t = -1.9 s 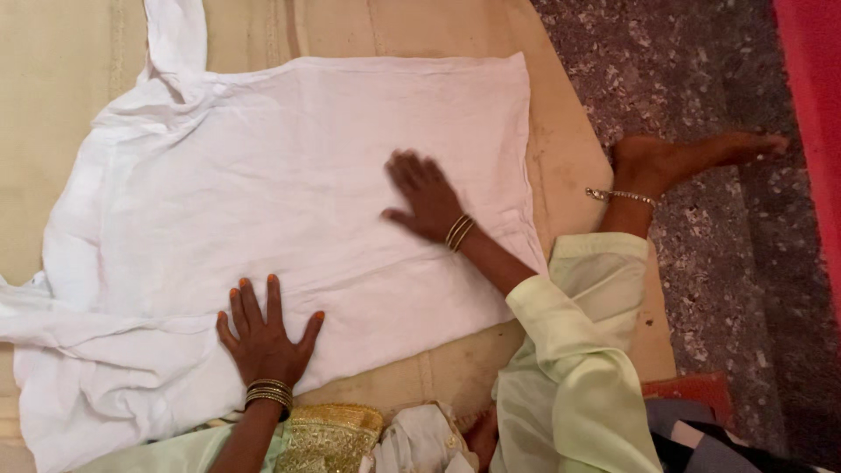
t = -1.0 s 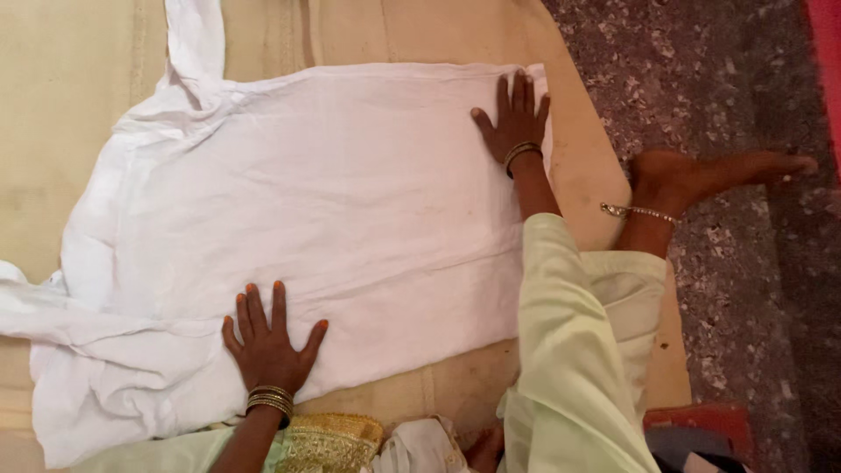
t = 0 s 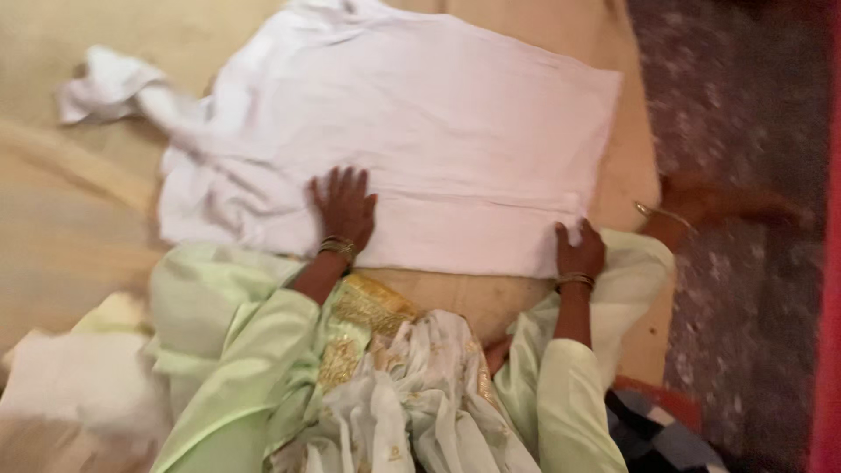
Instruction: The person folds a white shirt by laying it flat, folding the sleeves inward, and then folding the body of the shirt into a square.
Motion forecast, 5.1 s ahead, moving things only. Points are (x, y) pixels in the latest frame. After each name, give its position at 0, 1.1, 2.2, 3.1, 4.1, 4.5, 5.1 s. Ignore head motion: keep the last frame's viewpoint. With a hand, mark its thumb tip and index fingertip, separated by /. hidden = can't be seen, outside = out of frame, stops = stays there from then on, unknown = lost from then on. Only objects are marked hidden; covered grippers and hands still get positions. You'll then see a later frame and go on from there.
white long-sleeved shirt: (381, 147) (414, 151) (384, 157) (384, 157) (391, 145) stops
left hand: (372, 198)/(363, 177) (257, 188)/(245, 192) (383, 222)/(367, 181) (425, 238)/(414, 200) (436, 239)/(419, 200) stops
right hand: (555, 225)/(581, 220) (459, 249)/(479, 218) (488, 238)/(521, 212) (505, 241)/(545, 219) (589, 270)/(594, 264) (597, 265)/(600, 263) (580, 281)/(596, 251)

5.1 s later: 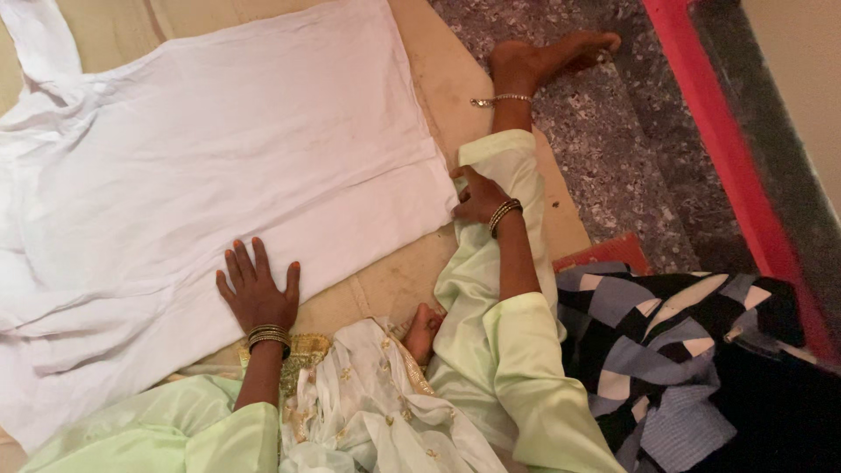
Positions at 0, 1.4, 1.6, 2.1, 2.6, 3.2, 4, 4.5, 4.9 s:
right hand: (454, 214)/(454, 177) (471, 190)/(469, 183) (464, 189)/(465, 184) (457, 186)/(459, 180) (451, 165)/(451, 178) (441, 197)/(444, 193) (469, 189)/(470, 178) (304, 271)/(301, 228) (369, 189)/(393, 154)

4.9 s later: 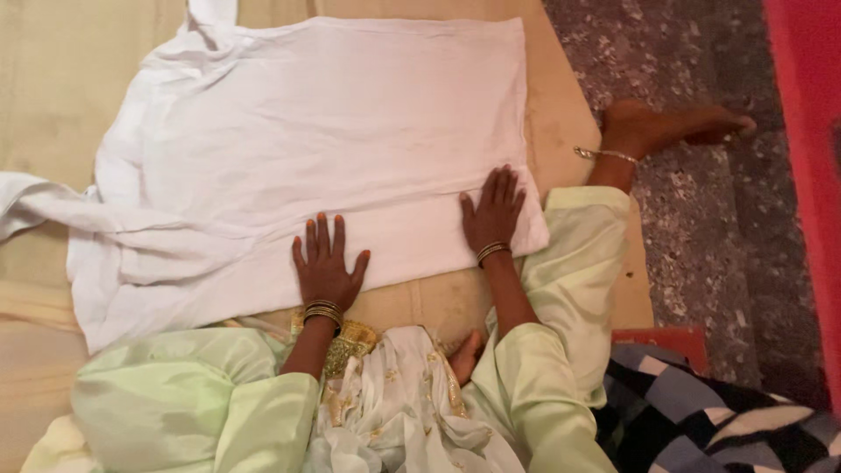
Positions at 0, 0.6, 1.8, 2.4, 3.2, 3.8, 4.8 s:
left hand: (364, 252)/(335, 215) (274, 230)/(241, 202) (387, 215)/(373, 181) (395, 222)/(385, 185) (438, 225)/(422, 191) (384, 234)/(358, 197) (345, 251)/(318, 215)
right hand: (454, 196)/(487, 169) (422, 208)/(453, 175) (392, 208)/(413, 171) (402, 212)/(423, 172) (430, 210)/(453, 176) (467, 194)/(508, 175) (420, 233)/(440, 197)

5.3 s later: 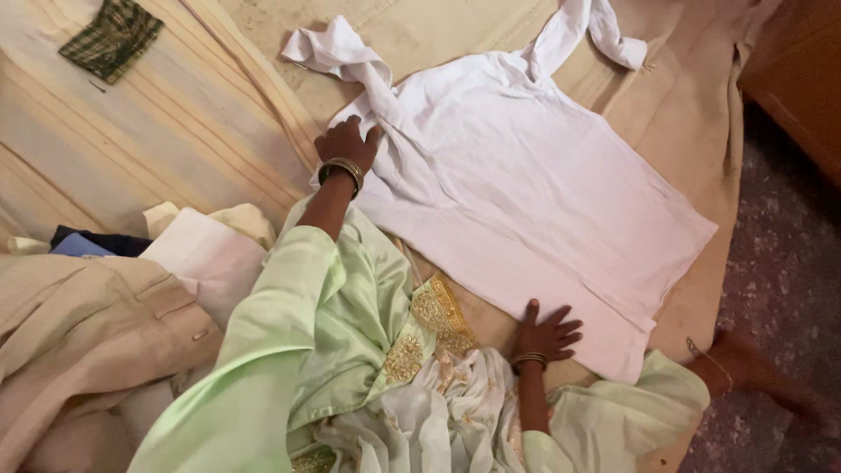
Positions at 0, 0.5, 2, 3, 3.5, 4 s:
left hand: (379, 138)/(358, 122) (359, 30)/(338, 11) (405, 168)/(402, 165) (394, 172)/(395, 167) (400, 166)/(399, 160) (410, 173)/(407, 174)
right hand: (532, 302)/(568, 304) (515, 292)/(546, 289) (627, 354)/(631, 347) (608, 344)/(619, 334) (602, 304)/(614, 289) (662, 341)/(658, 338)

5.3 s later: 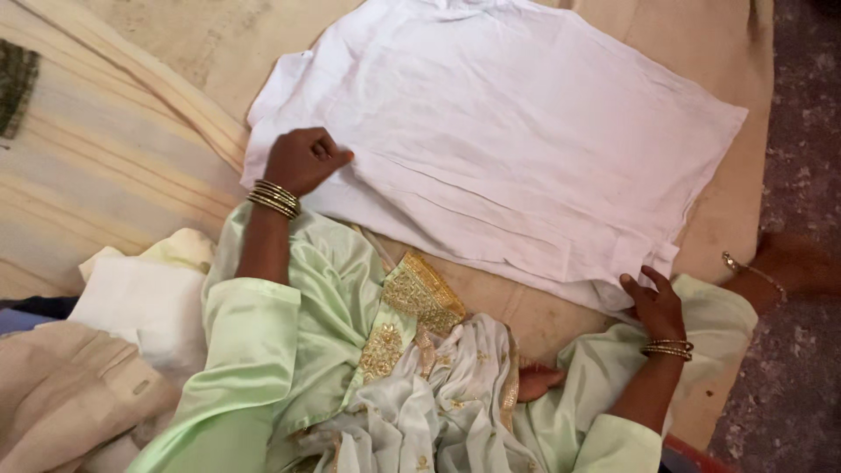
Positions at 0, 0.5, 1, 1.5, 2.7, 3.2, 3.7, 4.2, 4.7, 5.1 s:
white long-sleeved shirt: (480, 147) (479, 142) (472, 145) (479, 144) (479, 144) (479, 144) (479, 144) (479, 144) (473, 146) (457, 157)
left hand: (349, 159)/(330, 159) (356, 177)/(355, 170) (396, 208)/(400, 206) (466, 233)/(462, 204) (440, 185)/(414, 150) (479, 211)/(460, 166) (486, 216)/(470, 170) (491, 216)/(473, 171) (491, 213)/(472, 167) (489, 207)/(470, 169)
right hand: (624, 276)/(641, 270) (630, 280)/(655, 271) (635, 291)/(636, 281) (572, 266)/(597, 245) (558, 227)/(599, 211) (532, 220)/(571, 199) (548, 115)/(585, 88) (596, 74)/(642, 47) (511, 44)/(523, 13) (517, 94)/(512, 75)

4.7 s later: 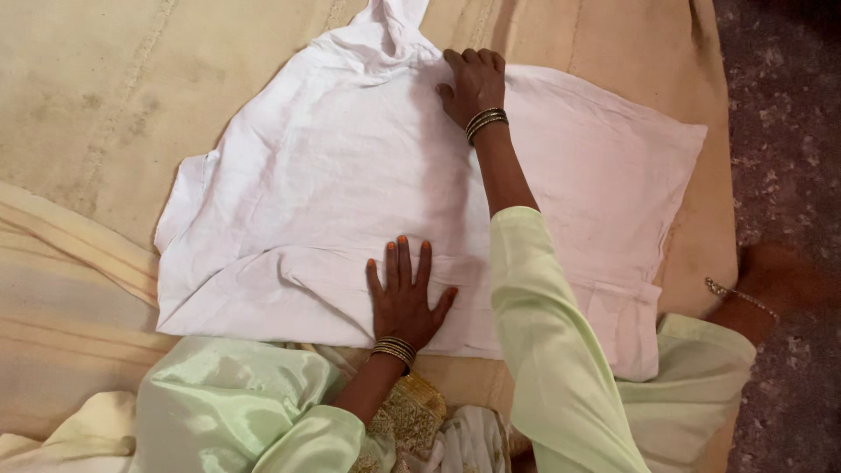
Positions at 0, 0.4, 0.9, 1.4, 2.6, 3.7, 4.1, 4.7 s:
white long-sleeved shirt: (420, 213) (406, 226) (404, 233) (403, 262) (400, 253) (395, 252) (395, 252) (444, 256)
left hand: (453, 290)/(423, 242) (450, 285)/(422, 245) (406, 97)/(422, 83) (310, 208)/(289, 200) (416, 201)/(415, 178) (470, 261)/(455, 208) (331, 241)/(315, 225) (357, 212)/(317, 178)
right hand: (443, 88)/(450, 54) (459, 147)/(450, 128) (656, 167)/(656, 149) (645, 270)/(647, 266) (651, 250)/(674, 242) (596, 249)/(639, 225) (585, 240)/(616, 218) (456, 0)/outside

